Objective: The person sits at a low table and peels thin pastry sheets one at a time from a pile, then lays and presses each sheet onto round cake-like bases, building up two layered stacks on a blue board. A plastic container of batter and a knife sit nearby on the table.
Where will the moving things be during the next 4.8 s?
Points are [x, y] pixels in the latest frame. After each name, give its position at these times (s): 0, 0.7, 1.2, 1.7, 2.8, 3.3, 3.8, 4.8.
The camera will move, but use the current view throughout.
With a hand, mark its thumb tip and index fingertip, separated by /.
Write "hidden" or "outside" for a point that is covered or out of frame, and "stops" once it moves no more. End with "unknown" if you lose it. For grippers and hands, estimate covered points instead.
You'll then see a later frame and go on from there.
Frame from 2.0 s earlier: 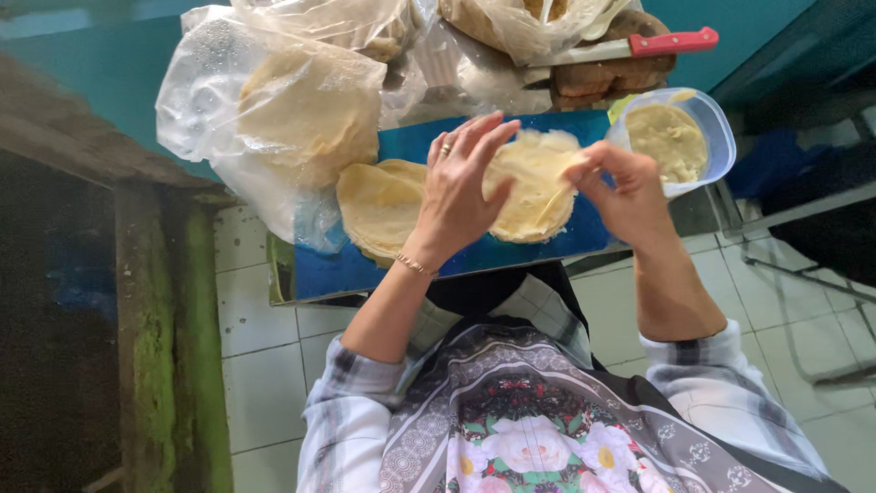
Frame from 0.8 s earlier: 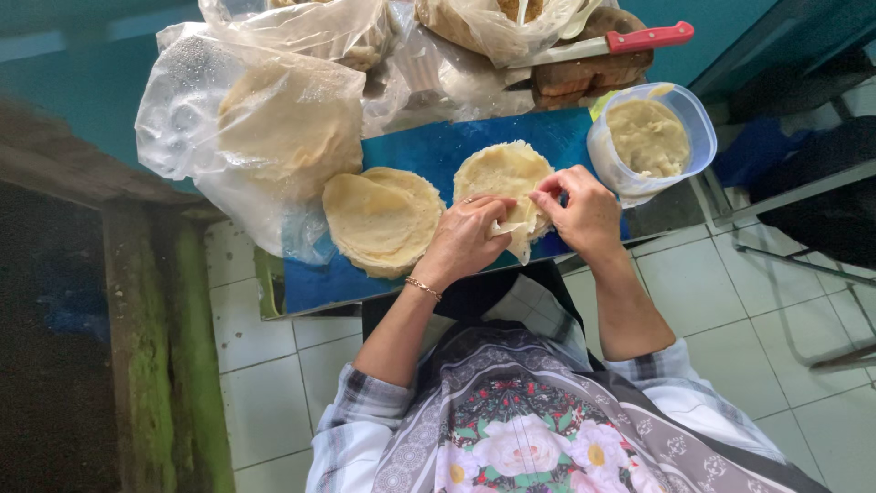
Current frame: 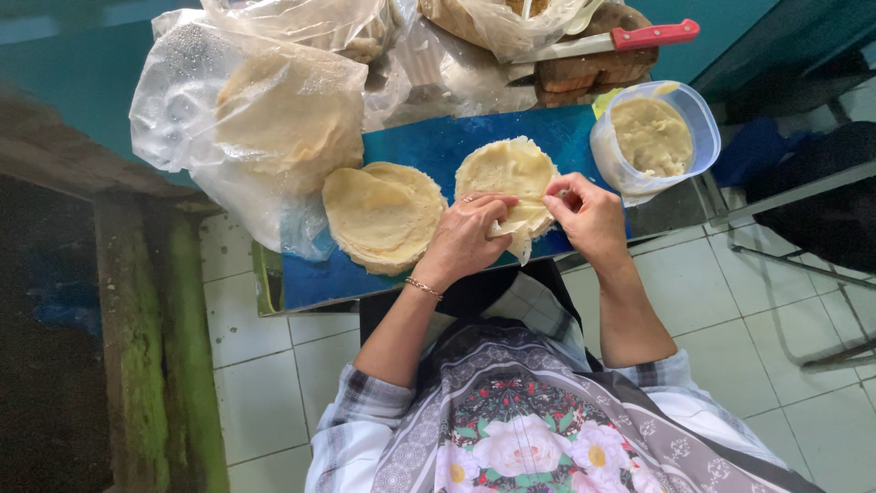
thin round pastry sheet: [517, 219] [503, 243] [500, 224] [519, 231] [506, 187] stops
left hand: [505, 235]/[497, 224] [498, 223]/[500, 219] [479, 225]/[487, 214] [495, 218]/[494, 198] [460, 211]/[477, 202] [518, 200]/[514, 199] [511, 188]/[507, 188] [525, 229]/[525, 226]
right hand: [545, 197]/[553, 190] [529, 253]/[520, 213] [547, 225]/[544, 213] [544, 192]/[541, 189] [534, 227]/[526, 217] [554, 200]/[558, 189] [551, 215]/[542, 202] [564, 220]/[549, 205]

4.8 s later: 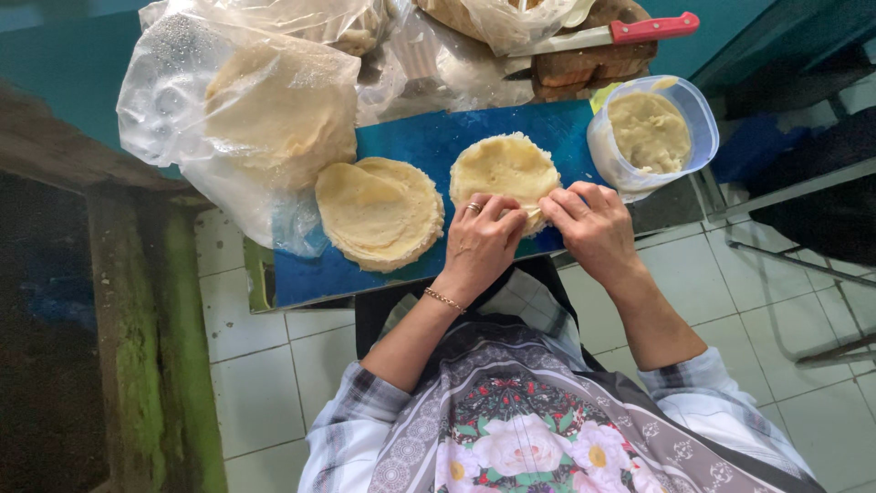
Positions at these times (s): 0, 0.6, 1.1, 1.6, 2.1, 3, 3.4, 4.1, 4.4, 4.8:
left hand: [521, 225]/[521, 223] [516, 216]/[517, 187] [540, 209]/[528, 202] [526, 197]/[524, 198] [533, 214]/[525, 201] [523, 231]/[518, 223] [524, 223]/[523, 213] [522, 219]/[524, 212] [524, 243]/[529, 211] [525, 248]/[538, 216]
right hand: [560, 217]/[545, 201] [562, 197]/[562, 187] [549, 189]/[540, 176] [545, 195]/[538, 167] [554, 191]/[554, 186] [554, 216]/[544, 203] [548, 213]/[543, 205] [552, 211]/[542, 200] [561, 216]/[544, 201] [553, 214]/[540, 200]

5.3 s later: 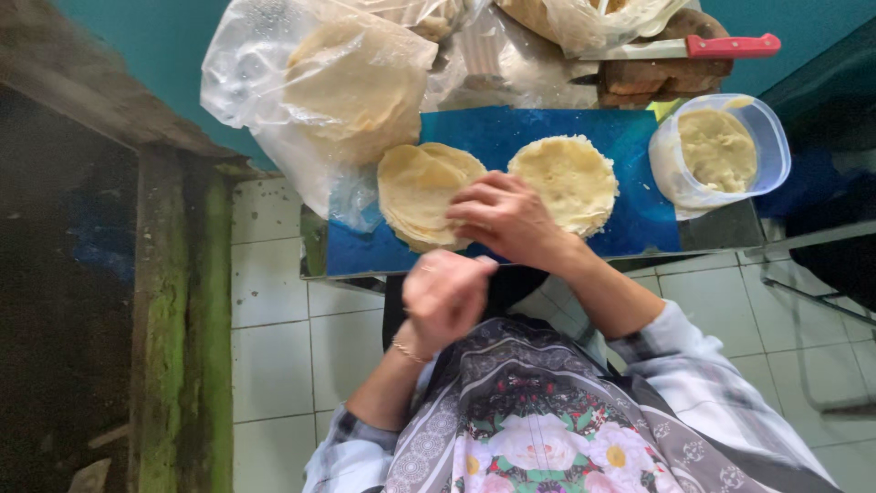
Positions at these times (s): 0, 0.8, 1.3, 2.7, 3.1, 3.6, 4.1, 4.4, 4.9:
thin round pastry sheet: [424, 194] [522, 263] [561, 225] [556, 184] [559, 180] stops
left hand: [478, 272]/[485, 264] [499, 223]/[515, 226] [527, 220]/[537, 214] [512, 226]/[531, 202] [547, 211]/[543, 163] [451, 242]/[439, 227] [424, 233]/[418, 219] [423, 237]/[416, 231] [390, 211]/[392, 200]
right hand: [462, 230]/[454, 216] [568, 213]/[544, 199] [598, 196]/[598, 160] [590, 235]/[572, 214] [543, 244]/[561, 182] [535, 222]/[540, 204] [456, 231]/[454, 221] [462, 197]/[461, 190] [461, 225]/[464, 214]

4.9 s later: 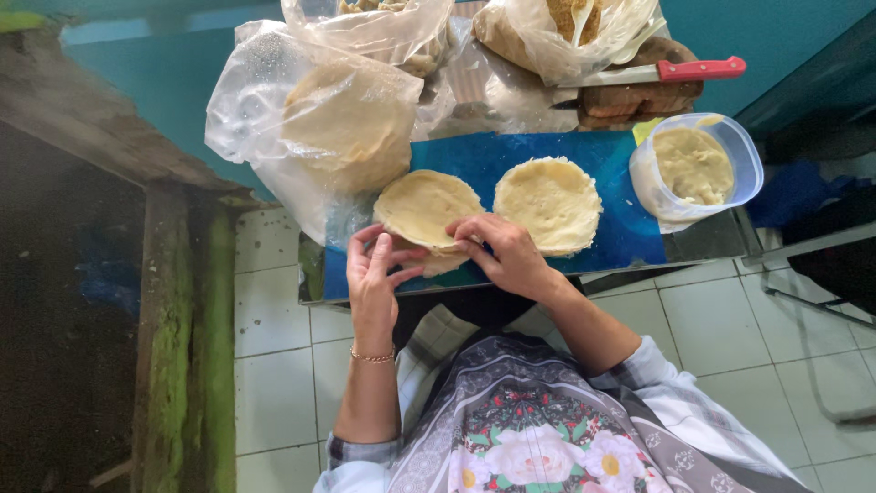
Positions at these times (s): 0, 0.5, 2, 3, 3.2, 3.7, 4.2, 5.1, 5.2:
thin round pastry sheet: [426, 208] [437, 193] [439, 219] [455, 230] [471, 220] [509, 212] [548, 260] [576, 303] [592, 283]
left hand: [386, 234]/[388, 224] [403, 234]/[370, 220] [400, 224]/[398, 205] [423, 217]/[413, 207] [410, 215]/[405, 212] [400, 221]/[386, 210] [526, 270]/[522, 208] [561, 326]/[562, 308] [552, 292]/[551, 277]
right hand: [455, 245]/[458, 235] [458, 207]/[463, 189] [438, 223]/[442, 220] [450, 214]/[462, 210] [475, 207]/[488, 209] [540, 186]/[548, 184] [573, 276]/[582, 252] [604, 311]/[607, 302] [602, 270]/[606, 269]

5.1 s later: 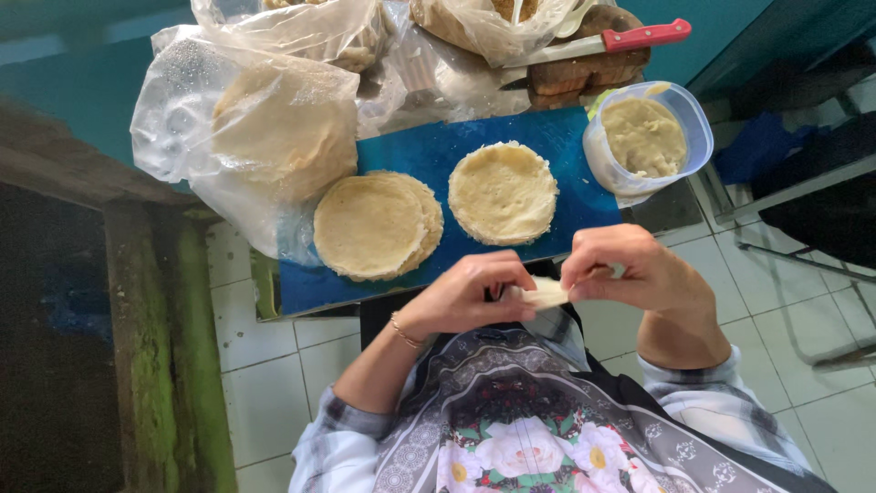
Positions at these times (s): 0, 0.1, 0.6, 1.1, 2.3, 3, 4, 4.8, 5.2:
thin round pastry sheet: [542, 292] [554, 272] [502, 182] [502, 189] stops
thin round pastry sheet: [370, 226] [370, 226] [370, 226] [370, 226] [367, 224] [375, 219] [387, 211] [394, 218] [396, 230]
left hand: [532, 314]/[532, 296] [518, 282]/[516, 267] [486, 209]/[485, 210] [477, 233]/[483, 228] [401, 262]/[394, 254] [380, 248]/[376, 242] [391, 230]/[393, 243] [408, 247]/[405, 244] [402, 249]/[355, 241]
right hand: [573, 295]/[575, 285] [566, 254]/[571, 253] [529, 214]/[532, 203] [526, 232]/[528, 222] [418, 247]/[414, 239] [425, 258]/[427, 249] [406, 228]/[404, 221] [415, 244]/[429, 231] [413, 229]/[425, 226]

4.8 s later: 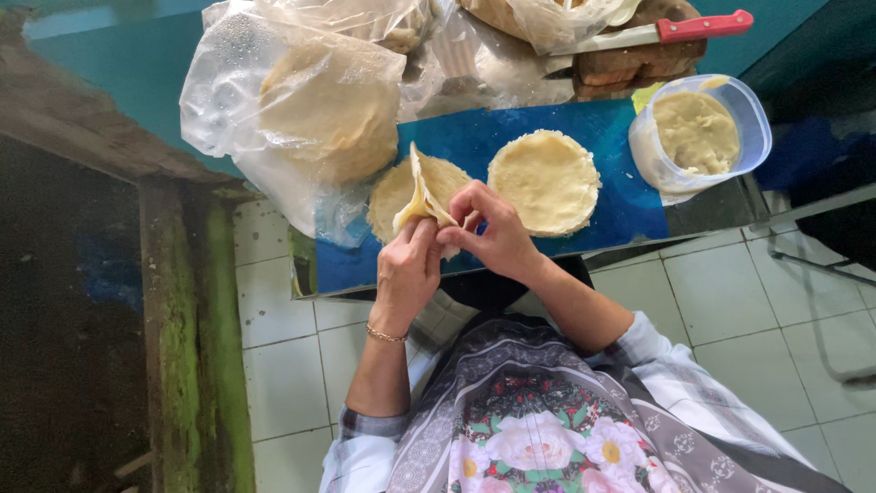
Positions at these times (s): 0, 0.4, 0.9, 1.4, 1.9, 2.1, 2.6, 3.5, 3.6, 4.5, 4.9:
thin round pastry sheet: [431, 203] [430, 216] [438, 215] [444, 217] [442, 229] [454, 233] [455, 227] [477, 218] [492, 211] [551, 273] [543, 145]
bunch of round pastry sheets: [416, 200] [413, 212] [419, 206] [420, 211] [419, 207] [438, 208] [426, 217] [406, 211] [407, 211] [398, 212] [398, 212]
left hand: [438, 234]/[435, 231] [435, 235]/[390, 224] [417, 221]/[408, 196] [406, 230]/[401, 214] [420, 217]/[416, 207] [436, 226]/[432, 211] [411, 224]/[408, 214] [367, 208]/[376, 207] [367, 205]/[369, 206] [523, 277]/[525, 263] [513, 161]/[527, 157]
right hand: [445, 231]/[460, 219] [443, 216]/[456, 214] [447, 207]/[444, 195] [448, 207]/[456, 207] [453, 222]/[456, 200] [442, 215]/[451, 194] [466, 199]/[471, 195] [492, 191]/[503, 191] [514, 184]/[521, 182] [579, 273]/[575, 269] [572, 166]/[572, 154]

